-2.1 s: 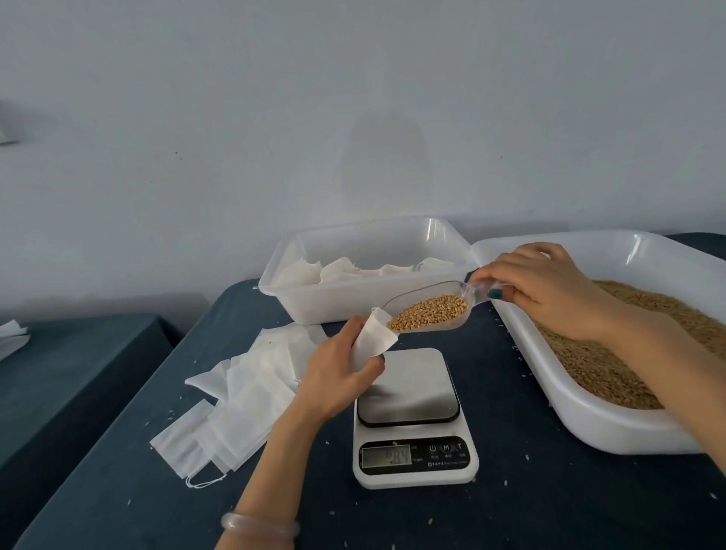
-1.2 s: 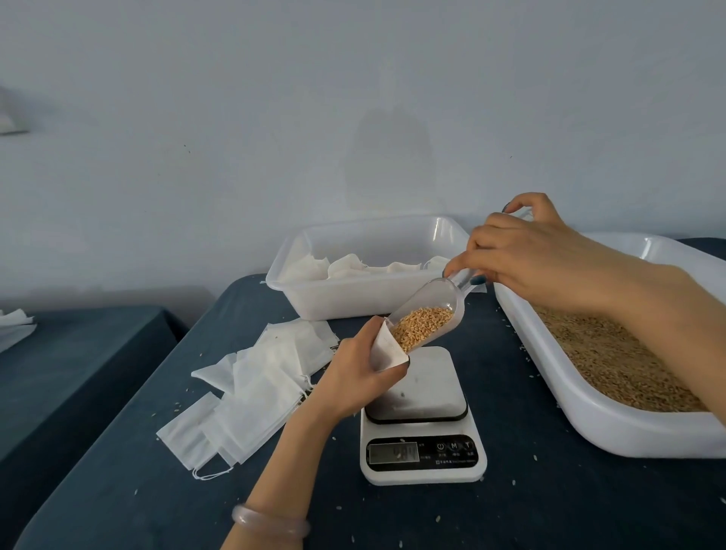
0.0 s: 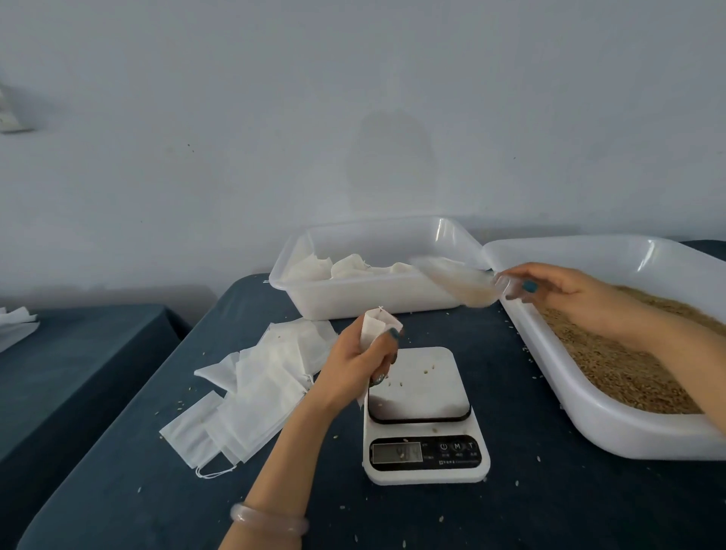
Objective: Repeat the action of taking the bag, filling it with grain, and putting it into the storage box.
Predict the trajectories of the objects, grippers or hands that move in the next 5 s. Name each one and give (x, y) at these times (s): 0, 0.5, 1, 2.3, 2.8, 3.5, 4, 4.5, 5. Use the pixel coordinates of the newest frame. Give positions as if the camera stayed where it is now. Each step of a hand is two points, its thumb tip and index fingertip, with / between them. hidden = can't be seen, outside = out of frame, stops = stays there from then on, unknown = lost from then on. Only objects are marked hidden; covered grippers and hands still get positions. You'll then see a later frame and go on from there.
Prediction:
clear plastic scoop: (495, 287) (588, 326) (606, 346) (597, 343) stops
white drawstring bag: (378, 338) (374, 333) (446, 363) (400, 365) (366, 358) (349, 215) (361, 268) (354, 265) (354, 265)
left hand: (394, 332)/(392, 346) (373, 304)/(393, 304) (418, 340)/(439, 338) (370, 322)/(344, 359) (345, 335)/(336, 344) (344, 208)/(346, 202) (337, 263)/(361, 259) (280, 344)/(286, 328) (276, 379)/(272, 367)
right hand: (529, 297)/(495, 280) (609, 323)/(616, 334) (604, 339)/(617, 346) (484, 341)/(472, 336) (480, 342)/(469, 338) (478, 344)/(465, 339) (476, 347)/(462, 343) stops

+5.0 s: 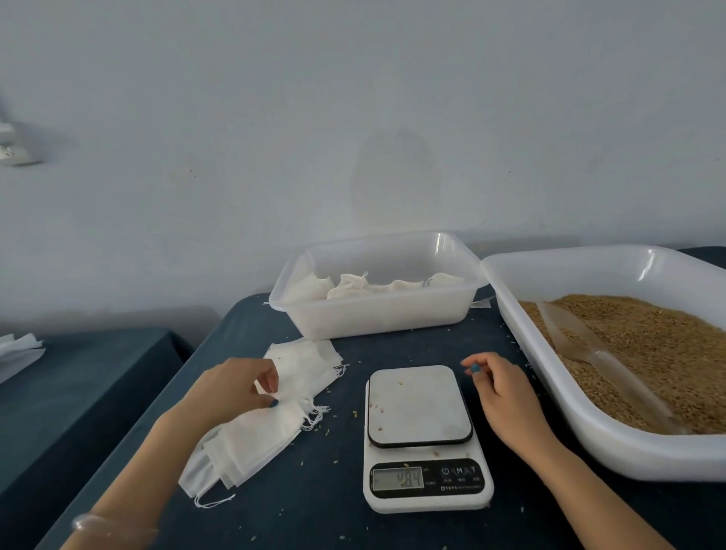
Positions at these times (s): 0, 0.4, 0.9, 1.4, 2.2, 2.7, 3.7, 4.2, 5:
white drawstring bag: (259, 431) (268, 428) (353, 339) (406, 337) (427, 340) (412, 327) (407, 347) (399, 343) (400, 342)
left hand: (276, 402)/(272, 390) (277, 402)/(272, 394) (334, 313)/(327, 320) (396, 327)/(389, 322) (408, 326)/(402, 317) (406, 334)/(398, 321) (423, 350)/(410, 340) (412, 339)/(403, 338) (398, 314)/(389, 310)
right hand: (474, 369)/(462, 364) (472, 369)/(461, 363) (469, 375)/(461, 361) (424, 335)/(413, 338) (441, 344)/(432, 349) (433, 355)/(431, 339) (423, 365)/(454, 367) (420, 372)/(423, 347) (427, 368)/(429, 357)

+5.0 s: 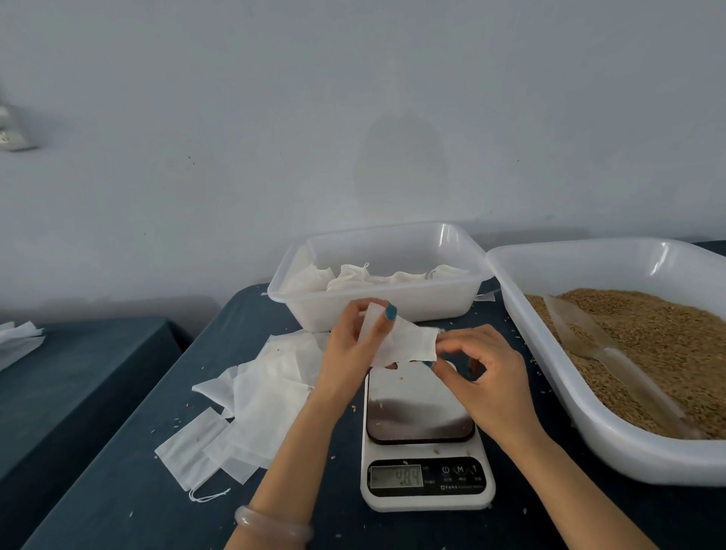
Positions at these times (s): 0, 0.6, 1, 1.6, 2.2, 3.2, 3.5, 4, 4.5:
clear plastic scoop: (608, 355) (608, 355) (608, 355) (608, 355) (612, 360) (582, 317) (578, 320) (585, 294) (492, 313)
white drawstring bag: (399, 339) (404, 358) (407, 358) (404, 359) (392, 350) (386, 350) (386, 348) (376, 334) (378, 340)
left hand: (400, 307)/(390, 303) (414, 381)/(416, 341) (412, 378)/(406, 360) (414, 373)/(396, 356) (405, 365)/(387, 352) (400, 364)/(381, 355) (395, 360)/(389, 356) (394, 346)/(381, 346) (393, 354)/(388, 331)
right hand: (429, 363)/(431, 352) (415, 375)/(416, 358) (412, 380)/(421, 368) (404, 383)/(421, 357) (559, 314)/(582, 324) (587, 331)/(588, 306) (555, 314)/(574, 335) (595, 292)/(601, 320) (515, 326)/(501, 311)

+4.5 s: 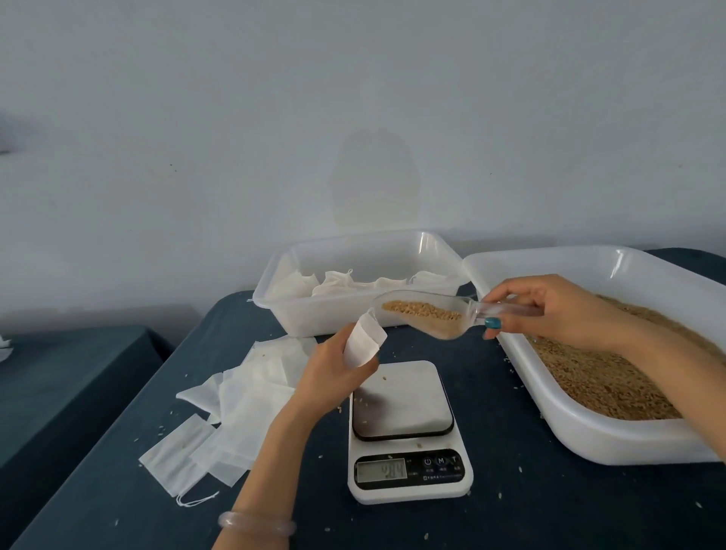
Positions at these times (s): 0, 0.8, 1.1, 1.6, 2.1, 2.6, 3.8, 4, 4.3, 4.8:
clear plastic scoop: (467, 313) (449, 317) (444, 313) (440, 301) (447, 301) (471, 316) (573, 349) stops
white drawstring bag: (363, 342) (371, 359) (373, 359) (375, 356) (373, 356) (367, 346) (398, 367) (391, 372) stops
left hand: (377, 356)/(372, 334) (395, 370)/(384, 349) (397, 369)/(386, 350) (400, 367)/(392, 342) (398, 363)/(391, 345) (389, 345)/(388, 349) (385, 333)/(397, 332) (365, 337)/(374, 348) (349, 328)/(364, 335) (328, 333)/(339, 337)
right hand: (488, 326)/(476, 312) (468, 316)/(450, 301) (470, 307)/(442, 293) (460, 289)/(433, 273) (473, 291)/(446, 278) (490, 324)/(471, 311) (563, 328)/(580, 332) (484, 308)/(473, 294) (430, 329)/(427, 333) (453, 348)/(450, 360)

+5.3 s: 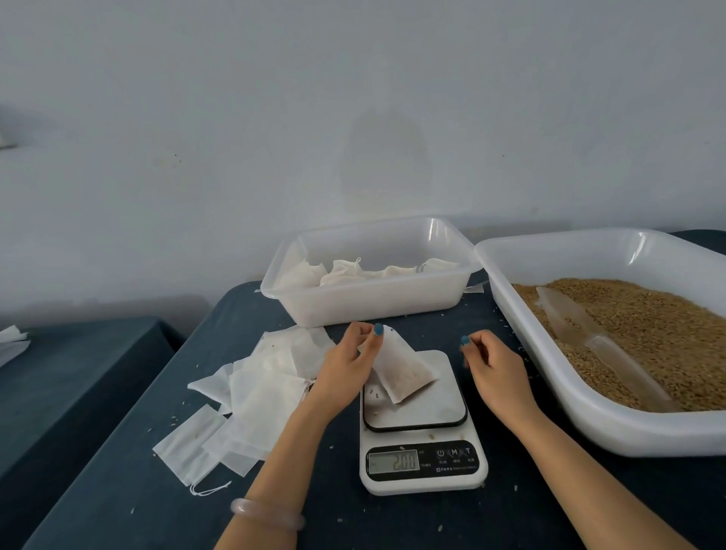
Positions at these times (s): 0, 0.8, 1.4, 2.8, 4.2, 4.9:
white drawstring bag: (399, 365) (319, 308) (379, 268) stops
white drawstring bag: (265, 415) (265, 415) hidden (264, 403) (423, 325) (424, 322)
left hand: (378, 325)/(378, 341) (313, 287)/(335, 289) (363, 260)/(377, 253) (276, 376)/(278, 371) (411, 342)/(409, 334) (420, 350)/(410, 347)
right hand: (460, 341)/(462, 354) (458, 340)/(459, 354) (453, 343)/(454, 355) (455, 347)/(456, 357) (433, 341)/(421, 343) (433, 345)/(434, 344)

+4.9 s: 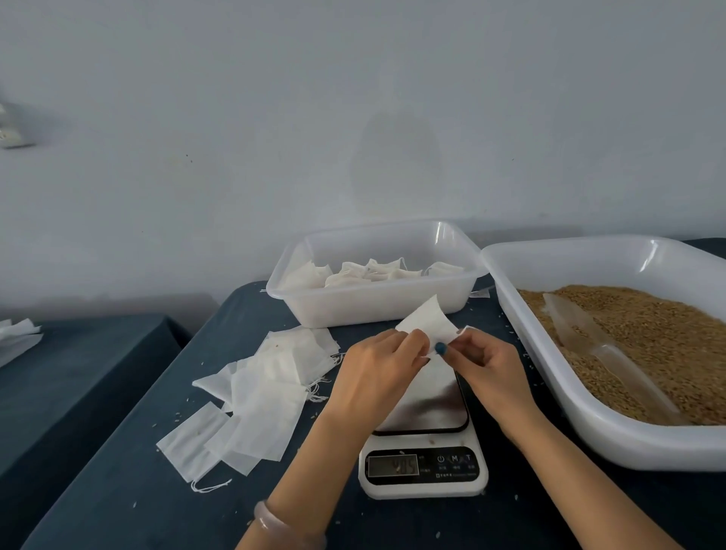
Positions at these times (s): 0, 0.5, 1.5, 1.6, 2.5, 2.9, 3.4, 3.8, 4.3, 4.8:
clear plastic scoop: (605, 350) (605, 350) (605, 350) (605, 350) (605, 350) (605, 350) (605, 350) (605, 350) (610, 353) (574, 321)
white drawstring bag: (427, 327) (437, 345) (437, 342) (437, 341) (419, 346) (408, 355) (407, 359) (391, 345) stops
left hand: (423, 354)/(413, 351) (434, 359)/(426, 347) (418, 347)/(412, 356) (422, 349)/(415, 359) (433, 373)/(420, 304) (420, 371)/(404, 330) (417, 379)/(407, 334) (396, 364)/(393, 316) (396, 365)/(388, 324) (396, 369)/(388, 325)
right hand: (435, 349)/(436, 349) (435, 348)/(462, 359) (454, 338)/(465, 333) (458, 338)/(466, 336) (430, 353)/(426, 351) (406, 387)/(417, 363) (424, 372)/(429, 363) (440, 340)/(437, 312) (605, 355)/(613, 339) (564, 314)/(586, 321)

